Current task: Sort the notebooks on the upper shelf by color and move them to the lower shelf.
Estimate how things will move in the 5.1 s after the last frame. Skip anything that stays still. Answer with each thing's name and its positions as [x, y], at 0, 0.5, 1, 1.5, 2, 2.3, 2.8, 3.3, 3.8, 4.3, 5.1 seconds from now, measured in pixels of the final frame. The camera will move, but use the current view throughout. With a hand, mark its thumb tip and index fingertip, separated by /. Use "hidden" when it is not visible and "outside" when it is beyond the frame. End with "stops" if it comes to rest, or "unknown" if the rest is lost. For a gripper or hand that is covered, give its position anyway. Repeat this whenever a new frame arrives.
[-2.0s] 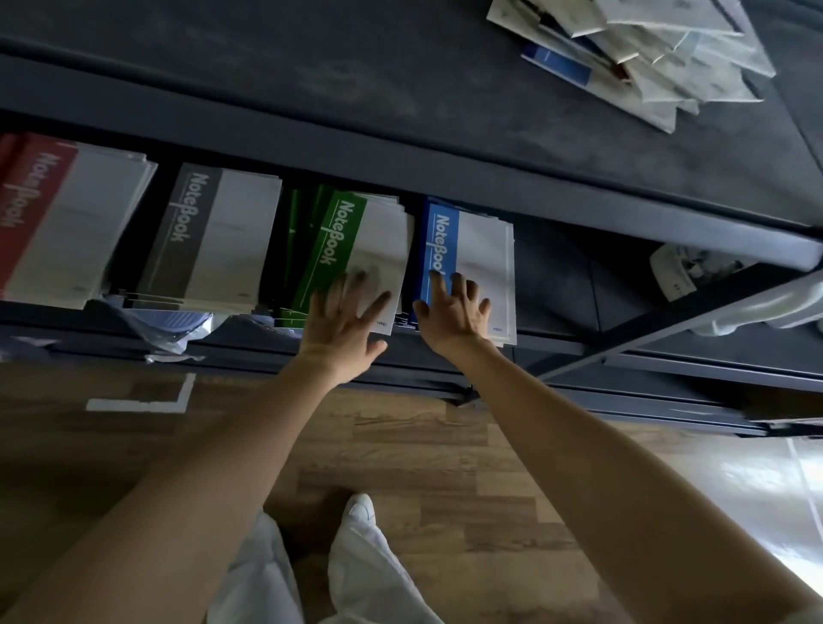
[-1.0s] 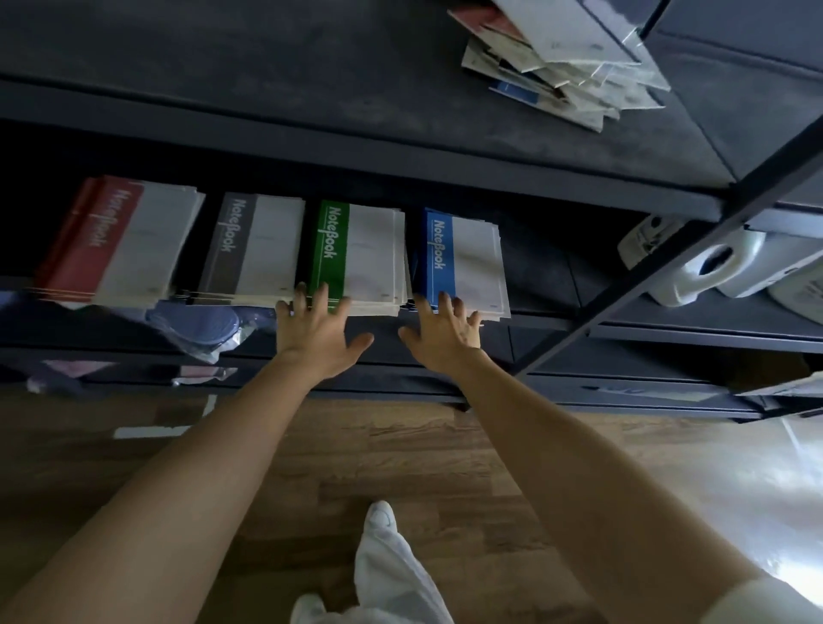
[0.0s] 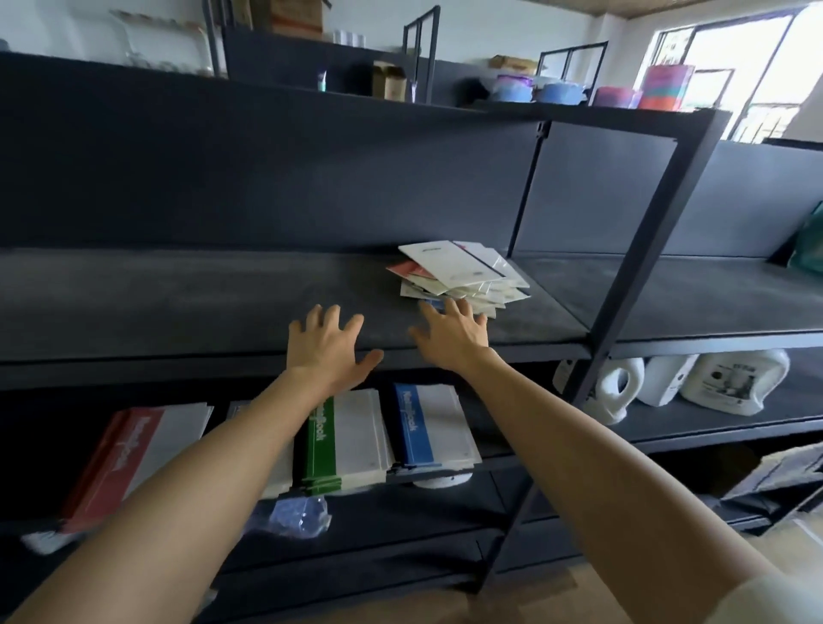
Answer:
blue and white notebook: [450, 262] [452, 253] [448, 249] [407, 231] [358, 237] [354, 240] [347, 239] [346, 239] [375, 285] [377, 283] hidden
red and white notebook: hidden hidden [477, 243] [466, 250] [457, 256] [456, 257] [456, 261] [455, 253] [377, 255] [379, 252] [344, 230]
blue and white notebook: hidden hidden hidden hidden hidden hidden hidden hidden [459, 244] [466, 250] [387, 241]
left hand: [380, 347]/[359, 309] [404, 280]/[387, 259] [412, 259]/[403, 271] [402, 241]/[405, 241] [352, 245]/[351, 245] [349, 246]/[344, 247] [341, 245]/[337, 248] [339, 242]/[341, 244] [370, 257]/[373, 253] [372, 252]/[368, 250] [364, 238]/[380, 255]
right hand: [412, 326]/[422, 301] [435, 289]/[441, 273] [447, 266]/[442, 265] [451, 242]/[442, 240] [415, 278]/[434, 276] [414, 275]/[438, 276] [410, 278]/[432, 271] [420, 249]/[422, 246] [373, 247]/[387, 261] [449, 269]/[452, 269] [369, 258]/[369, 246]

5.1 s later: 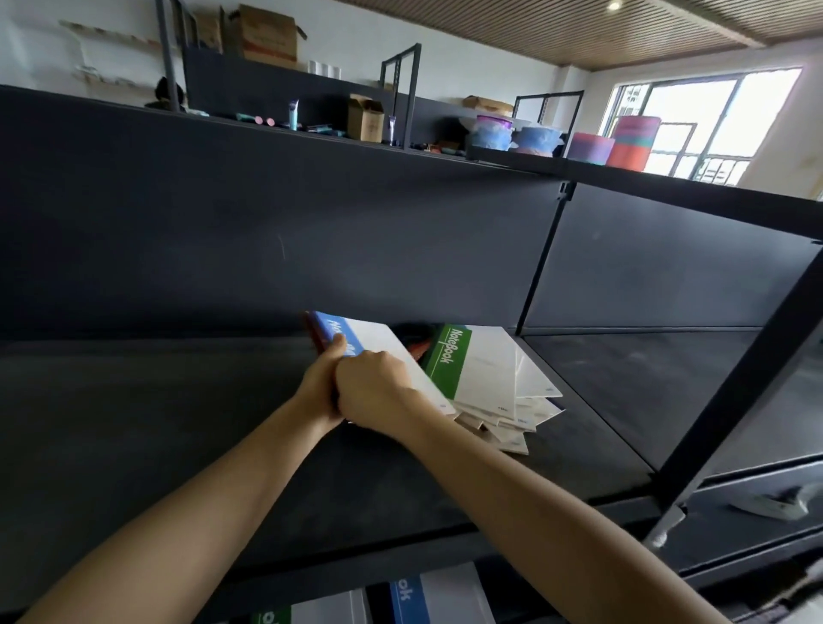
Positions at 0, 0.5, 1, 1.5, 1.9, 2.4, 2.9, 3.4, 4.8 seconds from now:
red and white notebook: [312, 329] [291, 364] [283, 363] [276, 344] [267, 471] [239, 509] outside outside outside
blue and white notebook: [379, 360] [349, 370] [342, 372] [289, 347] [247, 373] [230, 434] outside outside outside
green and white notebook: [472, 367] [474, 366] [473, 367] [361, 374] [321, 391] [320, 443] outside outside outside
left hand: [342, 341]/[364, 359] [330, 366]/[323, 367] [321, 365]/[317, 369] [314, 357]/[325, 368] [281, 394]/[285, 388] [244, 432]/[275, 438] outside outside outside
right hand: [350, 374]/[350, 350] [416, 372]/[454, 371] [411, 377]/[420, 363] [313, 390]/[316, 352] [359, 400]/[381, 405] [366, 449]/[380, 439] outside outside outside

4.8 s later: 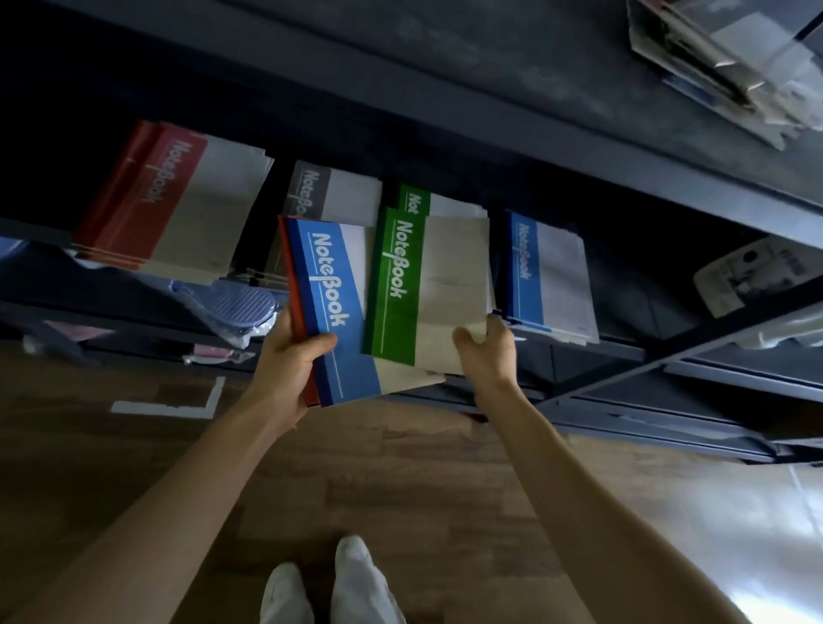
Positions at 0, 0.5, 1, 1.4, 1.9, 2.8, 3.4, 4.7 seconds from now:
blue and white notebook: hidden hidden hidden hidden hidden [385, 348] [81, 224] [147, 217]
red and white notebook: [294, 309] [250, 293] [326, 284] [431, 288] [437, 287] [385, 268] [217, 223] [184, 192]
blue and white notebook: [345, 311] [332, 289] [407, 282] [507, 280] [539, 279] [554, 282] stops
green and white notebook: [428, 291] [446, 247] [451, 227] stops
left hand: [336, 334]/[330, 291] [310, 307]/[296, 272] [386, 299]/[370, 263] [453, 292]/[447, 266] [449, 298]/[447, 265] [382, 291]/[363, 253] [93, 232]/[77, 205] [111, 231]/[87, 197]
right hand: [460, 331]/[463, 320] [480, 275]/[492, 248] [440, 319]/[446, 308] [542, 309]/[551, 296] [579, 300]/[592, 283] [435, 285]/[439, 287] [237, 238]/[237, 235] [218, 253]/[215, 236]

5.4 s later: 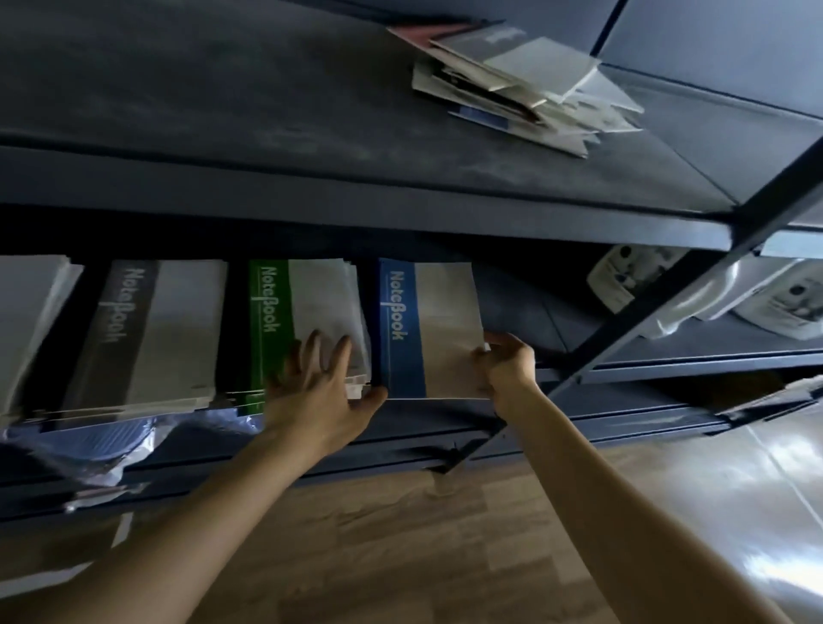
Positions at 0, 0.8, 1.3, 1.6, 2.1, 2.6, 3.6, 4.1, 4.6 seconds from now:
blue and white notebook: [428, 329] [451, 331] stops
gray and white notebook: [517, 58] [517, 58] [517, 58] [517, 58] [517, 58] [517, 58] [419, 78] [317, 25] [346, 107]
red and white notebook: hidden hidden hidden hidden hidden hidden outside [502, 18] outside
left hand: [383, 381]/[346, 326] [360, 449]/[327, 381] [312, 613]/[243, 466] [311, 605]/[166, 324] [500, 122]/[433, 6] [484, 60]/outside [401, 27]/[406, 38] outside outside
right hand: [479, 354]/[474, 333] [449, 387]/[467, 351] [412, 535]/[440, 433] [505, 455]/[539, 308] [552, 89]/[563, 68] [504, 63]/[513, 40] [499, 22]/[490, 29] [467, 55]/[473, 54] [422, 43]/[394, 19]

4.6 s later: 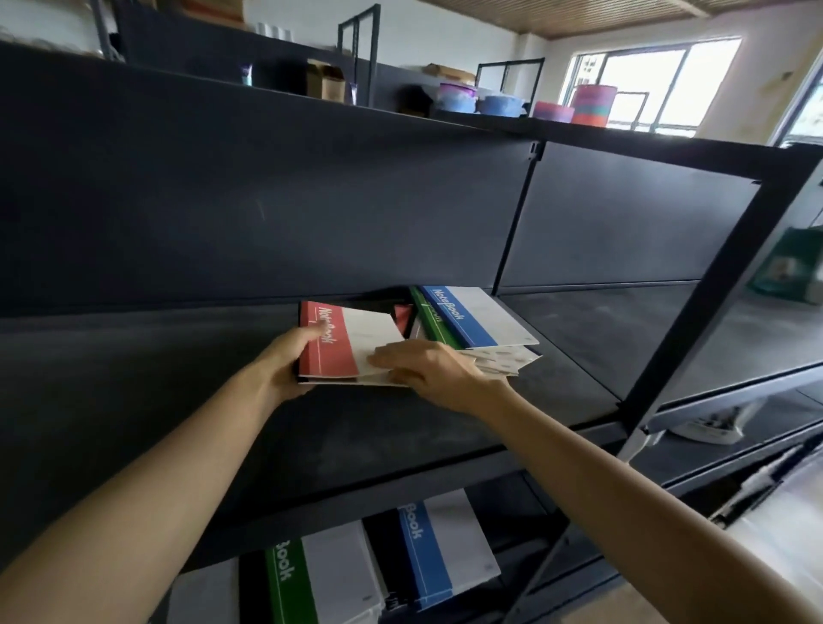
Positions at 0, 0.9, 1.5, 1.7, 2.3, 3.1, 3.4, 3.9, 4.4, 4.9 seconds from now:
red and white notebook: [354, 342] [384, 335] [337, 381] [366, 387] [349, 387] [350, 418] [371, 485] outside outside outside
blue and white notebook: [476, 316] [479, 313] [358, 318] [349, 329] [328, 329] [264, 345] [270, 373] outside outside outside
green and white notebook: [435, 324] [435, 324] [435, 324] [435, 324] [449, 305] [330, 362] [398, 421] outside outside outside
left hand: [332, 326]/[340, 340] [365, 330]/[350, 318] [345, 311]/[358, 327] [338, 329]/[325, 331] [322, 329]/[316, 330] [296, 352]/[297, 352] [312, 388]/[309, 380] outside outside outside
right hand: [392, 371]/[372, 354] [462, 336]/[464, 320] [351, 351]/[347, 330] [385, 305]/[398, 312] [440, 331]/[440, 318] [377, 355]/[395, 353] [403, 417]/[409, 418] [431, 610]/[421, 581] outside outside

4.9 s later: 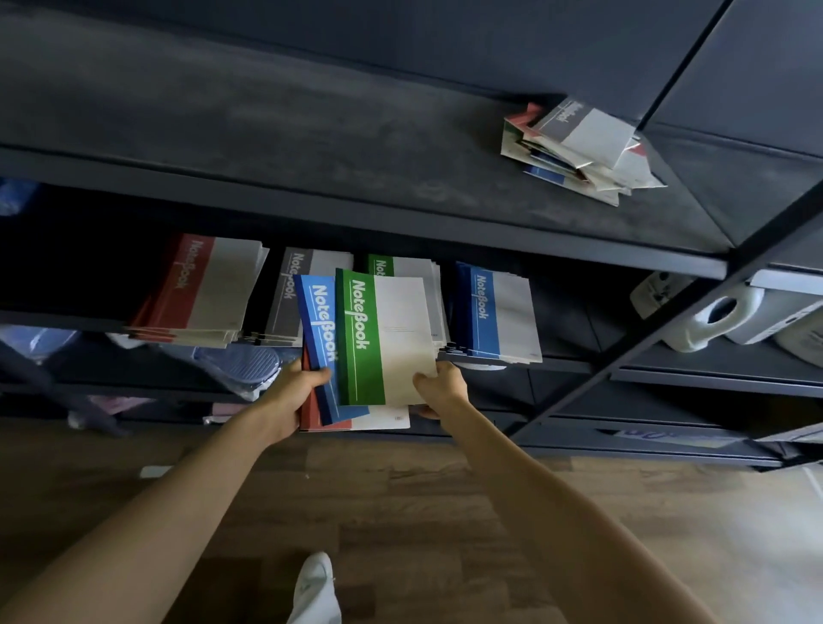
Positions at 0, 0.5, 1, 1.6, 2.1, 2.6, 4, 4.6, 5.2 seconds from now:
gray and white notebook: hidden hidden hidden hidden hidden hidden [97, 309] [84, 300] [208, 283]
red and white notebook: [360, 421] [312, 392] [307, 389] [360, 371] [435, 323] [438, 320] [191, 291] [197, 277] [133, 271]
blue and white notebook: [321, 341] [308, 327] [306, 326] [380, 310] [497, 317] [505, 309] [475, 299] stops
green and white notebook: [388, 338] [414, 310] [405, 299] [414, 286] stops
left hand: [330, 373]/[329, 360] [287, 352]/[285, 343] [285, 348]/[281, 339] [352, 321]/[346, 313] [428, 344]/[410, 328] [433, 346]/[414, 330] [111, 326]/[109, 311] [58, 328]/[61, 310] [180, 324]/[180, 311]
right hand: [418, 378]/[423, 370] [440, 340]/[443, 339] [431, 335]/[438, 329] [408, 336]/[421, 336] [518, 345]/[529, 343] [534, 332]/[528, 322] [229, 320]/[255, 304] [228, 308]/[238, 298] [251, 317]/[246, 314]

